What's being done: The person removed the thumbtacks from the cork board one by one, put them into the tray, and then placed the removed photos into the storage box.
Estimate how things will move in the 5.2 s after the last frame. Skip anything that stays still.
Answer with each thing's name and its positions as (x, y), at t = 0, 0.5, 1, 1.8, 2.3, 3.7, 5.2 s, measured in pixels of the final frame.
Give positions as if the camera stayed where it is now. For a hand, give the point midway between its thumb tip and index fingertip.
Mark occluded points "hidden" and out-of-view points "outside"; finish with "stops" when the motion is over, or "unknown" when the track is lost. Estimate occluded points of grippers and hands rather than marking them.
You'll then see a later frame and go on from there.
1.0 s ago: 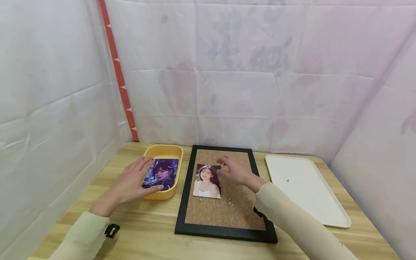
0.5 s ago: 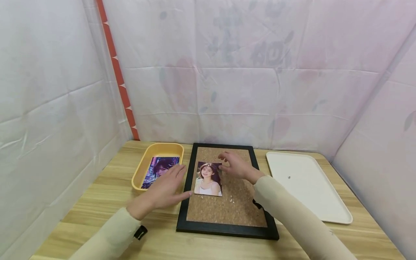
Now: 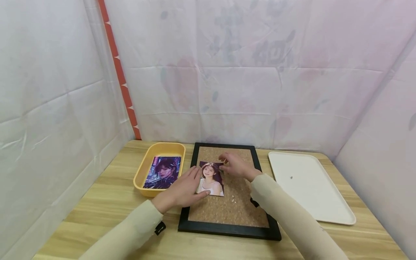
right hand: (223, 164) (218, 165) (215, 165) (214, 165) stops

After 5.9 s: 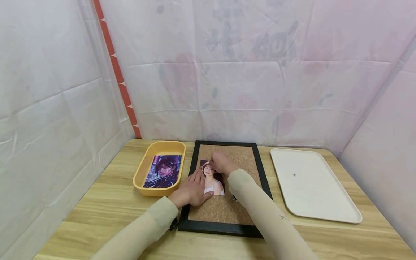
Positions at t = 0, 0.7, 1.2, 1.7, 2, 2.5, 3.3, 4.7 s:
small metal thumbtack: hidden hidden hidden hidden (212, 162) (214, 159) (235, 157) (256, 163)
right hand: (215, 166) (215, 167) (215, 166) (215, 165) (216, 165) (218, 160) (240, 158) (262, 164)

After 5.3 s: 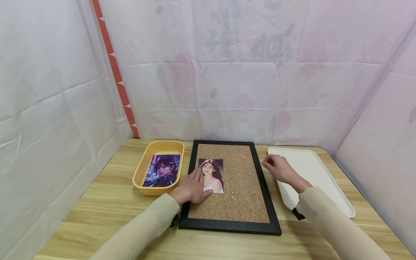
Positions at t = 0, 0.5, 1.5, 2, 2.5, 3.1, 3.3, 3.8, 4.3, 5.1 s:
small metal thumbtack: (261, 163) (272, 164) (286, 168) (287, 170) (288, 173) stops
right hand: (269, 165) (277, 165) (294, 169) (295, 172) (296, 175) (296, 176) (296, 176) (297, 178) (298, 172) (270, 165)

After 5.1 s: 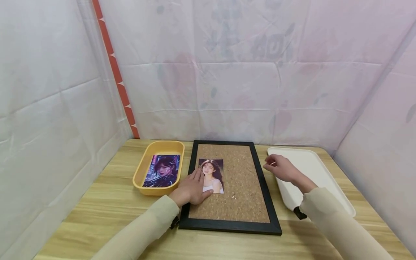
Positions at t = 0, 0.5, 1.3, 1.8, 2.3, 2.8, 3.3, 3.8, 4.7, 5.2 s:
right hand: (270, 165) (258, 163) (247, 163) (238, 164) (233, 165) (228, 165) (228, 167) (227, 172) stops

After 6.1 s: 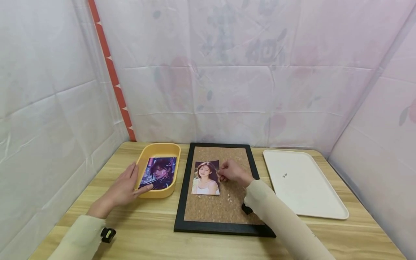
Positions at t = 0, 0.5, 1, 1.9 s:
photo of woman in white top: (206, 178) (207, 175) (205, 170) (192, 162)
right hand: (224, 175) (224, 173) (223, 168) (209, 160)

